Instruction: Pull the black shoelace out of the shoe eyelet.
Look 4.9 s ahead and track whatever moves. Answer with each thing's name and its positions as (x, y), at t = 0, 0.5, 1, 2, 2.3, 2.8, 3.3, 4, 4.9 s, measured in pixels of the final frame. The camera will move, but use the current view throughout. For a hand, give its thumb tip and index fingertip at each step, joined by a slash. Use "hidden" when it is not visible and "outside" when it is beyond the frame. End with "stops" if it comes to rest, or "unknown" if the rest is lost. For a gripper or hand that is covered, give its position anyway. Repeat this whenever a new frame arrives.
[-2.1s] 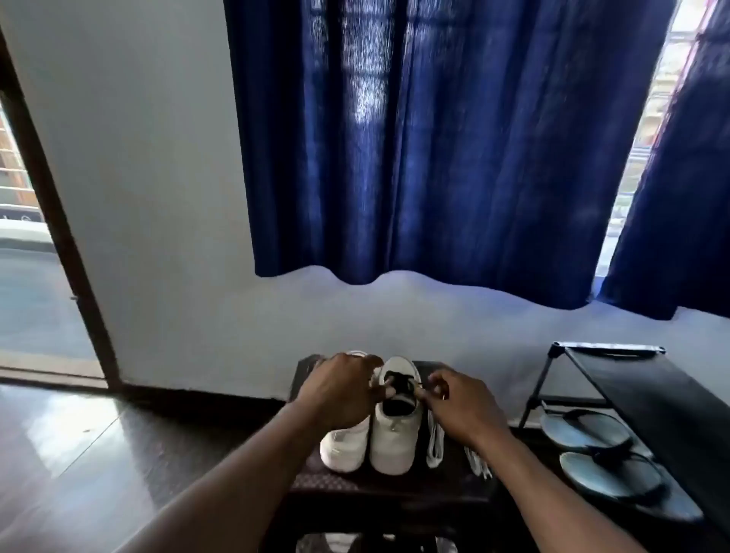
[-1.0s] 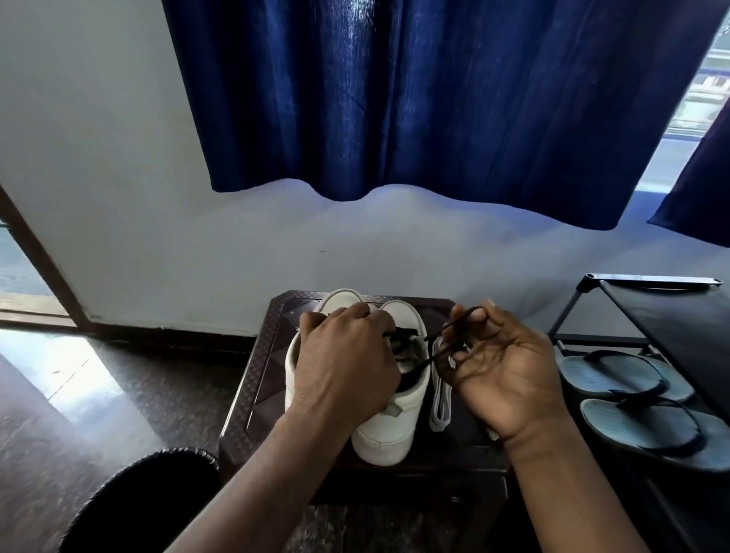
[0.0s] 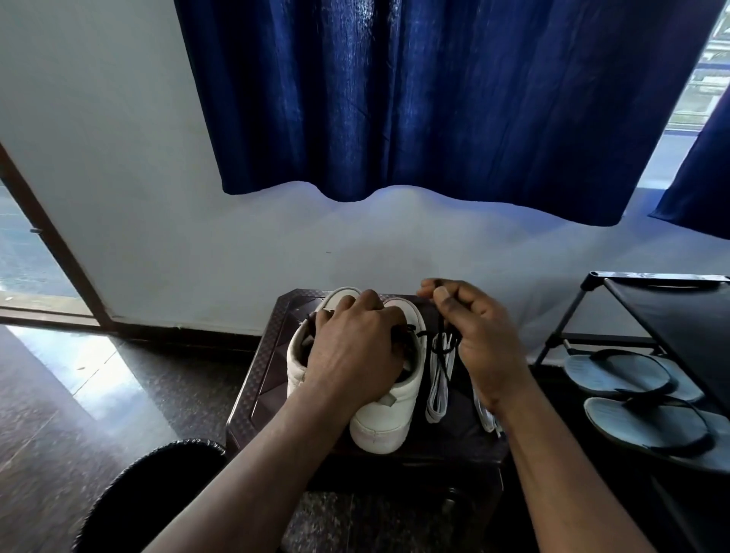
black shoelace: (439, 335) (412, 325) (393, 328) (387, 318) (392, 330) (391, 329) (389, 320) (393, 320) (395, 332)
left hand: (401, 338)/(404, 320) (389, 326)/(395, 324) (387, 325)/(386, 310) (351, 296)/(367, 287) (380, 313)/(379, 322) (388, 305)/(379, 295) (361, 272)/(377, 293) (378, 294)/(380, 302) (374, 313)/(383, 314)
right hand: (439, 291)/(423, 290) (404, 340)/(425, 306) (403, 340)/(418, 338) (412, 342)/(422, 344) (410, 340)/(422, 343) (410, 341)/(420, 342) (410, 341)/(423, 341) (409, 342)/(422, 343) (404, 339)/(416, 334)

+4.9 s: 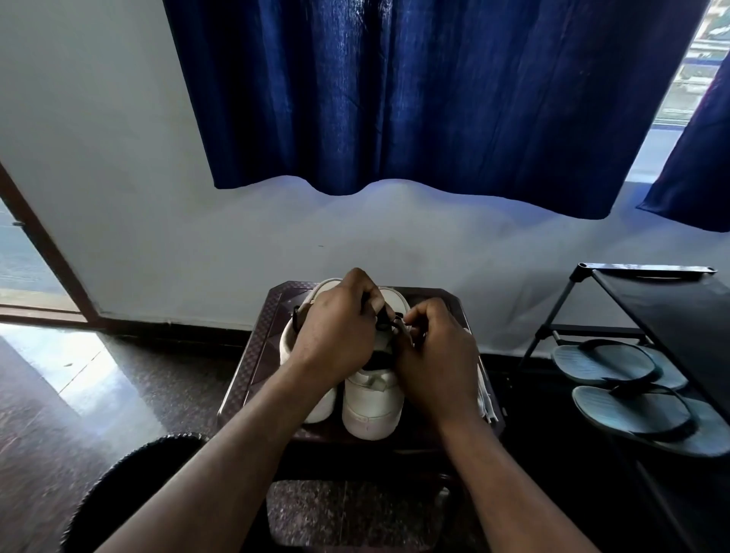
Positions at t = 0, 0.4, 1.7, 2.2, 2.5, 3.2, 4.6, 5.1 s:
black shoelace: (387, 320) (388, 318) (360, 318) (377, 314) (367, 314) (341, 308) (384, 313) (377, 317)
left hand: (366, 301)/(375, 302) (364, 311)/(367, 304) (309, 289)/(326, 280) (385, 319)/(353, 325) (359, 330)/(357, 330) (310, 265)/(293, 231) (354, 318)/(345, 337) (350, 318)/(347, 335)
right hand: (395, 328)/(408, 323) (402, 326)/(412, 326) (399, 333)/(389, 315) (389, 321)/(390, 321) (383, 315)/(387, 320) (383, 317)/(386, 318) (431, 289)/(424, 292) (370, 325)/(376, 322)

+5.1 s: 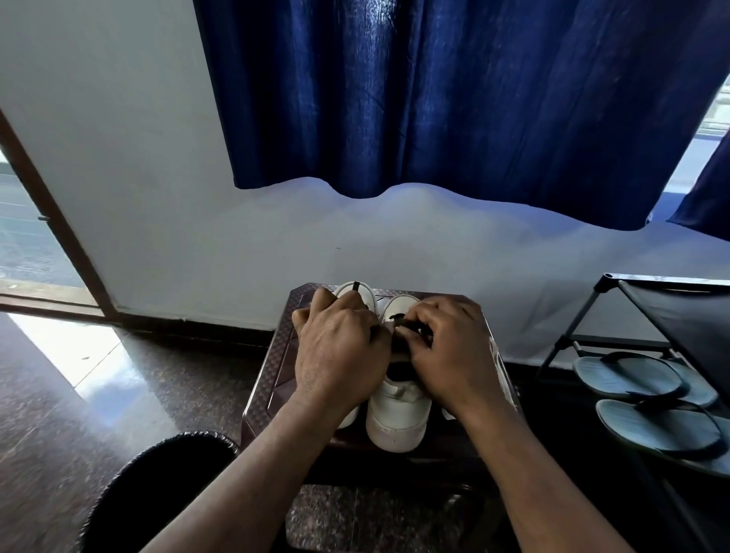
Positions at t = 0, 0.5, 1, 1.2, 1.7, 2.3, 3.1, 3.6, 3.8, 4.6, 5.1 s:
black shoelace: (405, 324) (423, 323) (420, 315) (407, 324) (410, 325) (426, 333) (423, 325) (423, 332) (420, 329) (416, 322) (405, 314)
left hand: (379, 323)/(374, 340) (380, 323)/(372, 341) (381, 322)/(379, 336) (383, 322)/(377, 339) (385, 323)/(375, 340) (414, 327)/(412, 320) (419, 317)/(414, 329) (421, 314)/(417, 324) (421, 308)/(411, 322) (413, 287)/(407, 306) (386, 250)/(384, 275)
right hand: (398, 332)/(403, 328) (443, 305)/(484, 278) (478, 285)/(479, 288) (436, 303)/(452, 280) (487, 280)/(481, 291) (425, 332)/(437, 323) (426, 328)/(440, 332) (431, 335)/(443, 338) (433, 335)/(444, 341) (431, 340)/(439, 341) (429, 336)/(438, 339)

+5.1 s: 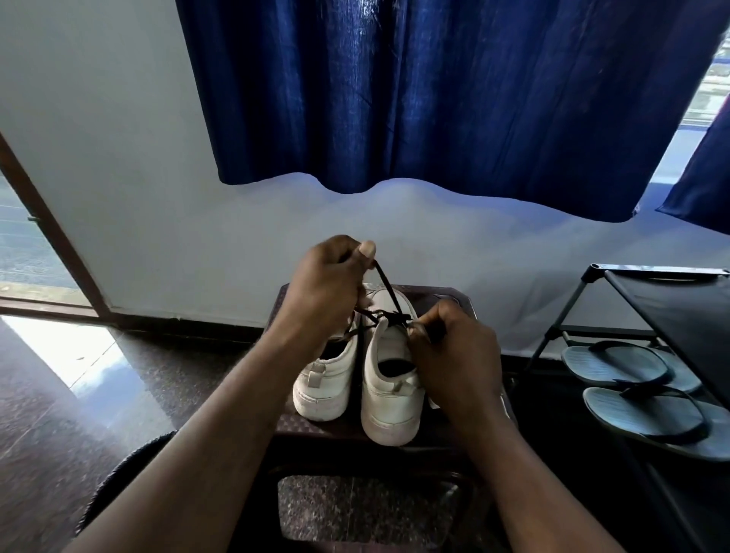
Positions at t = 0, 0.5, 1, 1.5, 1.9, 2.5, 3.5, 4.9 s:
black shoelace: (390, 306) (379, 305) (405, 329) (386, 311) (403, 320) (397, 319) (406, 320) (393, 320)
left hand: (370, 243)/(369, 268) (354, 232)/(366, 252) (398, 308)/(399, 310) (352, 281)/(364, 278) (395, 313)/(390, 315) (396, 281)/(374, 276) (397, 314)/(373, 317) (376, 322)/(367, 326)
right hand: (415, 327)/(424, 330) (415, 328)/(424, 330) (410, 325)/(424, 330) (414, 326)/(425, 329) (406, 322)/(420, 326) (411, 323)/(423, 329) (395, 328)/(389, 318) (394, 316)/(393, 303)

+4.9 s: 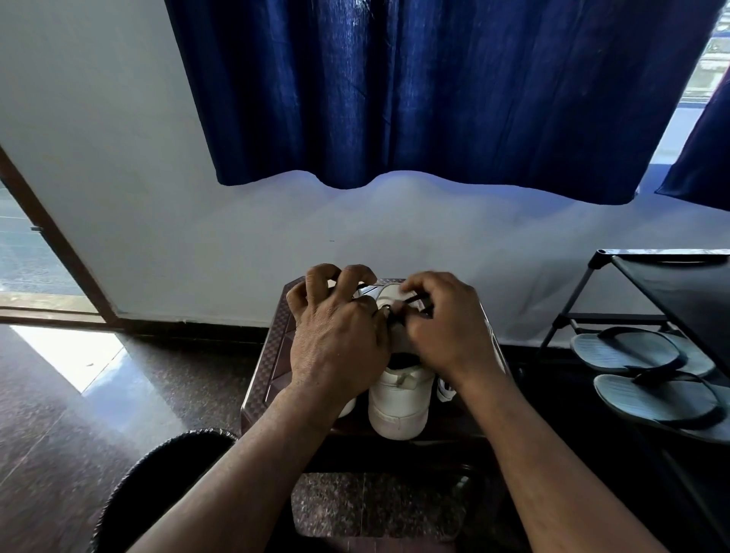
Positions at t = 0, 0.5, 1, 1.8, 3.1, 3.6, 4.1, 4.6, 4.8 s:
black shoelace: (398, 315) (431, 293) (401, 318) (397, 310) (400, 315) (409, 319) (406, 310) (406, 301) (404, 319)
left hand: (381, 317)/(371, 321) (383, 316)/(372, 326) (382, 316)/(371, 320) (381, 317)/(372, 320) (392, 312)/(388, 301) (405, 312)/(405, 310) (391, 303)/(399, 292) (387, 279)/(391, 285) (389, 303)/(386, 312)
right hand: (399, 310)/(398, 297) (492, 260)/(483, 266) (403, 330)/(397, 317) (407, 324)/(396, 318) (407, 304)/(426, 293) (416, 323)/(427, 311) (428, 321)/(427, 307) (441, 323)/(439, 316) (429, 322)/(429, 316)

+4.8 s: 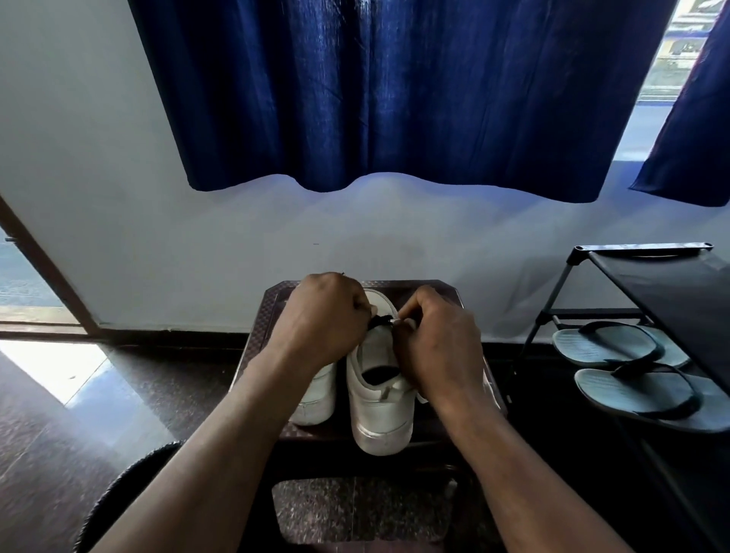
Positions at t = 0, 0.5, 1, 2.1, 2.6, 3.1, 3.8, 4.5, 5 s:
black shoelace: (381, 320) (378, 321) (377, 322) (367, 317) (381, 318) (385, 319) (366, 319) (368, 302) (364, 302)
white sneaker: (380, 376) (380, 376) (379, 375) (378, 376) (379, 377) (381, 378) (379, 376) (372, 373) (361, 374)
left hand: (366, 305)/(363, 314) (364, 305)/(351, 316) (360, 309)/(334, 322) (343, 259)/(348, 275) (373, 295)/(377, 305) (377, 312)/(372, 309) (334, 291)/(343, 286) (354, 321)/(348, 321) (347, 324)/(342, 317)
right hand: (406, 323)/(405, 317) (410, 322)/(409, 319) (412, 323)/(409, 321) (409, 323)/(406, 320) (403, 320)/(405, 316) (403, 319)/(404, 315) (390, 325)/(383, 317) (385, 308)/(391, 313) (377, 326)/(370, 325)

